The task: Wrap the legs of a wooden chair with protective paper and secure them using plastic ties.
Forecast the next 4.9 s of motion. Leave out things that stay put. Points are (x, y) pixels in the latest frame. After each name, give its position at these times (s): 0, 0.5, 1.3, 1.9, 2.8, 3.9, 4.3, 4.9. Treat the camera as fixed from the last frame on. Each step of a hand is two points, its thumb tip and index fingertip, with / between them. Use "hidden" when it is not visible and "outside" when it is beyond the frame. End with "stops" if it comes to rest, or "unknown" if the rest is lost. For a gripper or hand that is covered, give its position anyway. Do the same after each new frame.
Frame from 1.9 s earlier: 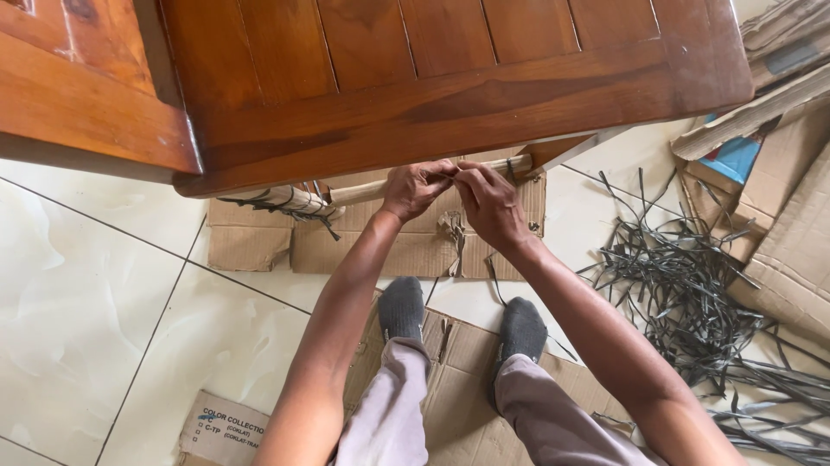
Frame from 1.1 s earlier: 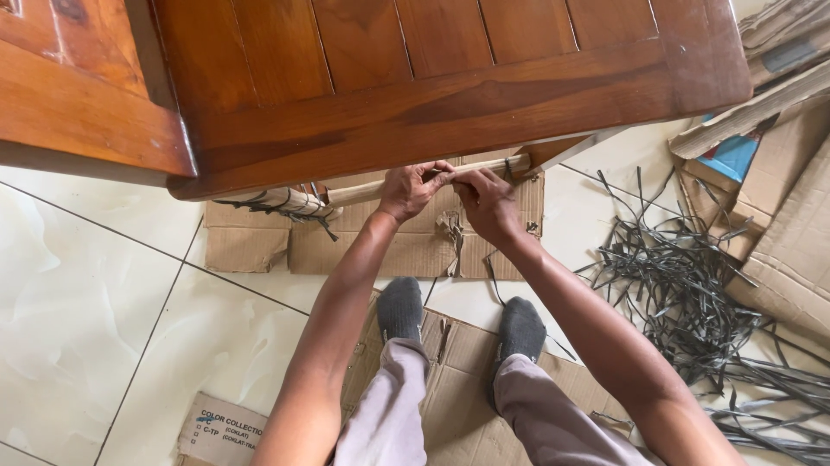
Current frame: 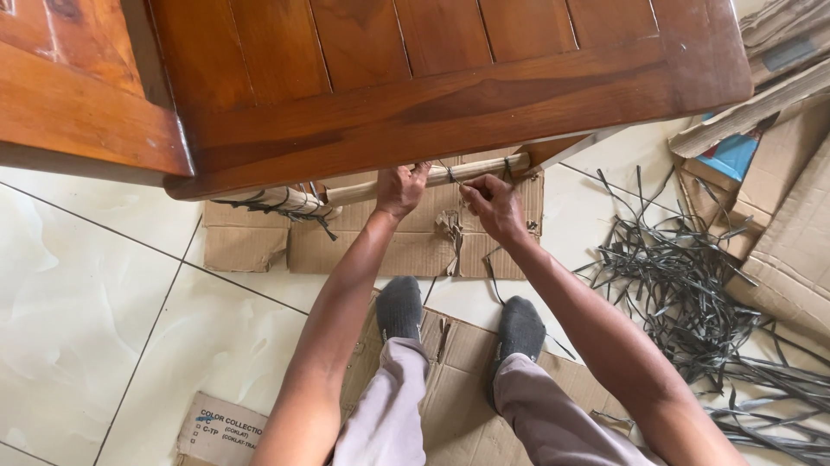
black plastic tie: (493, 277) (493, 277) (493, 277) (493, 277) (493, 277) (493, 277) (487, 256) (469, 276)
left hand: (428, 166)/(417, 156) (451, 161)/(430, 142) (444, 180)/(444, 171) (447, 175)/(444, 171) (442, 179)/(447, 174) (449, 180)/(442, 165) (451, 185)/(443, 161) (462, 272)/(455, 270)
right hand: (461, 190)/(463, 190) (470, 182)/(466, 181) (450, 174)/(453, 172) (452, 176)/(450, 172) (451, 176)/(451, 172) (464, 228)/(465, 224) (480, 277)/(489, 277) (470, 291)/(471, 286)

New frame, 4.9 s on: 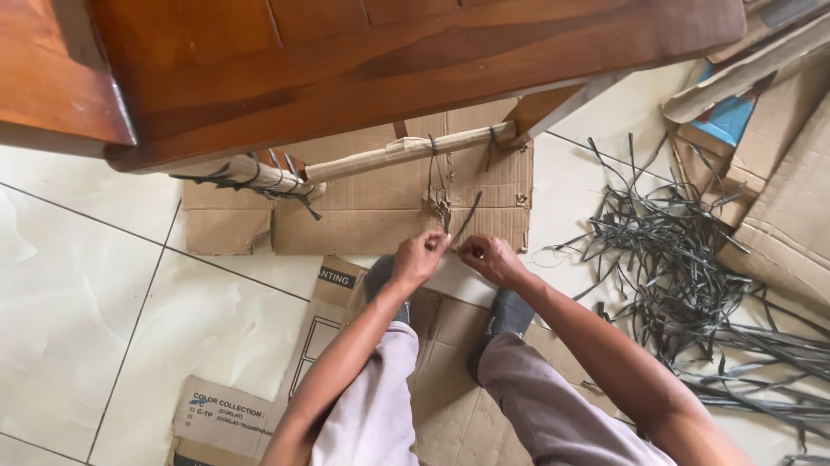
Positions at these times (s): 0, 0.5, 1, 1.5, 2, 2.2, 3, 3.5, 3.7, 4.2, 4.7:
black plastic tie: (456, 241) (461, 243) (432, 254) (405, 216) (392, 176) (394, 173) (388, 128) (374, 127) (375, 127) (374, 132) (385, 134)
left hand: (451, 239)/(445, 238) (448, 255)/(445, 252) (429, 225)/(426, 218) (377, 170)/(380, 163) (371, 129)/(370, 142) (375, 130)/(371, 144) (393, 126)/(371, 146) (388, 139)/(392, 130) (383, 136)/(389, 132) stops
right hand: (461, 259)/(461, 254) (468, 256)/(476, 256) (429, 233)/(427, 230) (409, 197)/(411, 193) (397, 148)/(398, 144) (397, 148)/(399, 145) (411, 113)/(413, 128) (394, 103)/(397, 121) (414, 85)/(407, 103) (419, 151)/(426, 133) (410, 153)/(404, 150)

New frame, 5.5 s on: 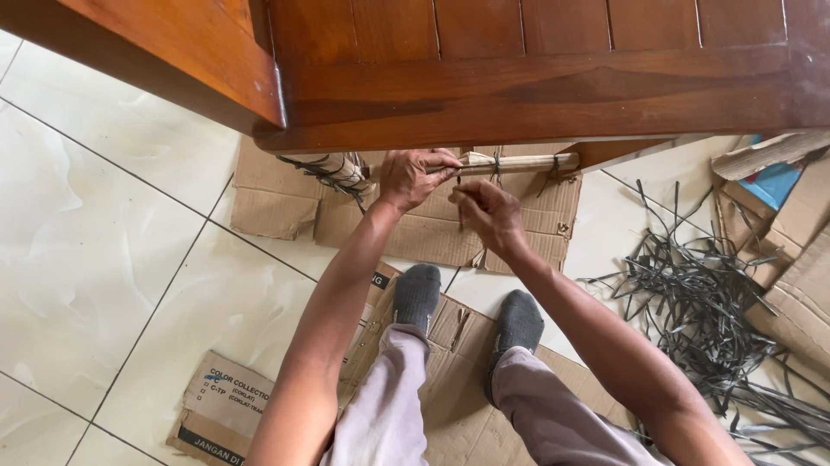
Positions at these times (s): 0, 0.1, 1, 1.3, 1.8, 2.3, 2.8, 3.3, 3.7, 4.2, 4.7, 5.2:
black plastic tie: (459, 179) (457, 181) (460, 166) (459, 165) (458, 161) (459, 164) (455, 168) (455, 168) (452, 164) stops
left hand: (455, 172)/(460, 172) (455, 173)/(459, 171) (454, 170)/(458, 169) (453, 168)/(456, 163) (453, 177)/(455, 172) (450, 170)/(451, 167) (441, 149)/(423, 160) (446, 154)/(438, 154) (447, 167)/(446, 164) (441, 170)/(447, 162) stops
right hand: (458, 198)/(455, 188) (462, 202)/(452, 182) (463, 167)/(463, 167) (462, 167)/(461, 175) (462, 161)/(462, 171) (465, 159)/(461, 168) (472, 185)/(469, 179) (466, 186)/(463, 185) (451, 170)/(448, 162) (452, 169)/(453, 163) (455, 168)/(462, 157) (454, 168)/(450, 166)

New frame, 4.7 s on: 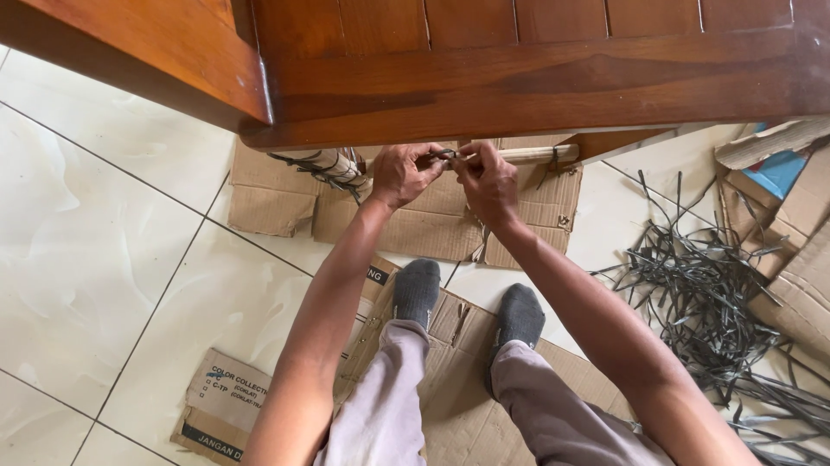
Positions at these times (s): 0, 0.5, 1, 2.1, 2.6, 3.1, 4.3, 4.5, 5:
black plastic tie: hidden hidden hidden hidden hidden (587, 274) (518, 250) (502, 245) (447, 229)
left hand: (441, 167)/(443, 158) (441, 166)/(442, 160) (440, 164)/(441, 162) (440, 163)/(440, 159) (451, 176)/(439, 162) (457, 178)/(434, 153) (508, 238)/(509, 235) (494, 231)/(494, 228) (398, 161)/(404, 148)
right hand: (455, 162)/(461, 151) (453, 162)/(450, 161) (450, 167)/(448, 164) (461, 195)/(462, 193) (483, 239)/(483, 234) (594, 256)/(594, 252) (529, 263)/(528, 257) (507, 254)/(507, 254) (439, 213)/(440, 217)

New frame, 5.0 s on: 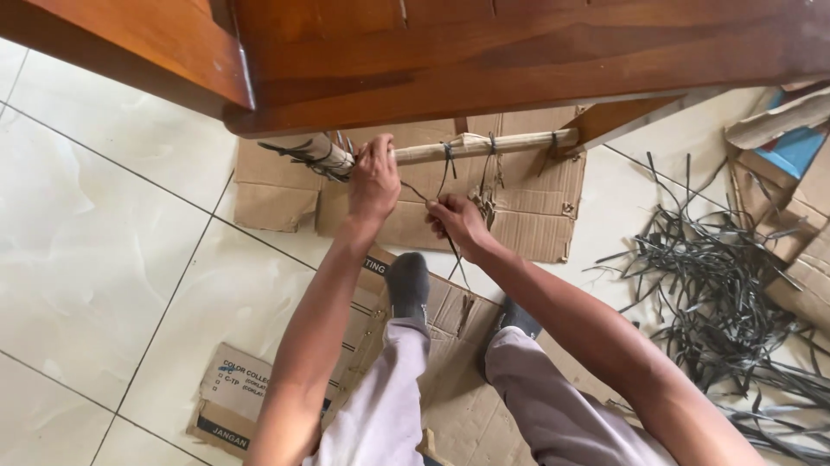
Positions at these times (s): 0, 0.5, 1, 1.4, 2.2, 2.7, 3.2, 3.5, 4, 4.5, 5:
black plastic tie: (438, 220) (419, 210) (417, 206) (400, 181) (398, 168) (390, 175) (396, 150) (403, 162) (399, 153) (399, 153) (399, 168)
left hand: (388, 154)/(393, 141) (396, 160)/(397, 167) (397, 152)/(396, 154) (387, 150)/(387, 146) (401, 163)/(401, 159) (389, 160)/(389, 155) (396, 162)/(397, 156) (393, 171)/(396, 163) (394, 153)/(393, 154) (390, 151)/(390, 150) (392, 158)/(398, 155)
right hand: (429, 204)/(431, 208) (408, 179)/(411, 171) (404, 180)/(407, 178) (398, 206)/(397, 203) (404, 197)/(400, 185) (400, 193)/(397, 189) (404, 129)/(410, 140) (407, 134)/(403, 138) (408, 188)/(411, 181) (412, 182)/(411, 175) (411, 194)/(405, 188)

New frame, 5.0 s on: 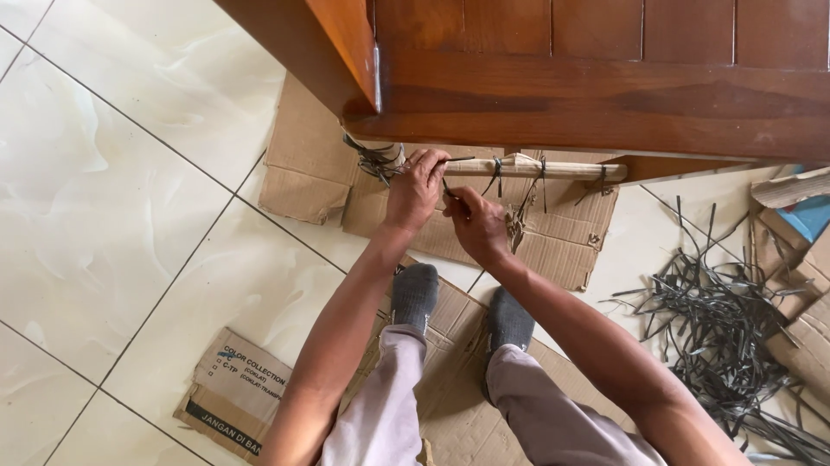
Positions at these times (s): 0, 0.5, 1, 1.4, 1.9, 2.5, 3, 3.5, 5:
left hand: (443, 165)/(449, 163) (442, 169)/(447, 166) (447, 171)/(451, 169) (446, 169)/(448, 165) (446, 167)/(449, 164) (448, 165)/(446, 163) (436, 155)/(433, 151) (436, 154)/(434, 146) (433, 172)/(443, 163)
right hand: (451, 203)/(446, 197) (451, 210)/(451, 209) (454, 169)/(454, 167) (454, 163)/(460, 162) (448, 175)/(448, 167) (454, 168)/(451, 165) (445, 189)/(445, 184) (447, 191)/(449, 189) (443, 171)/(442, 167)

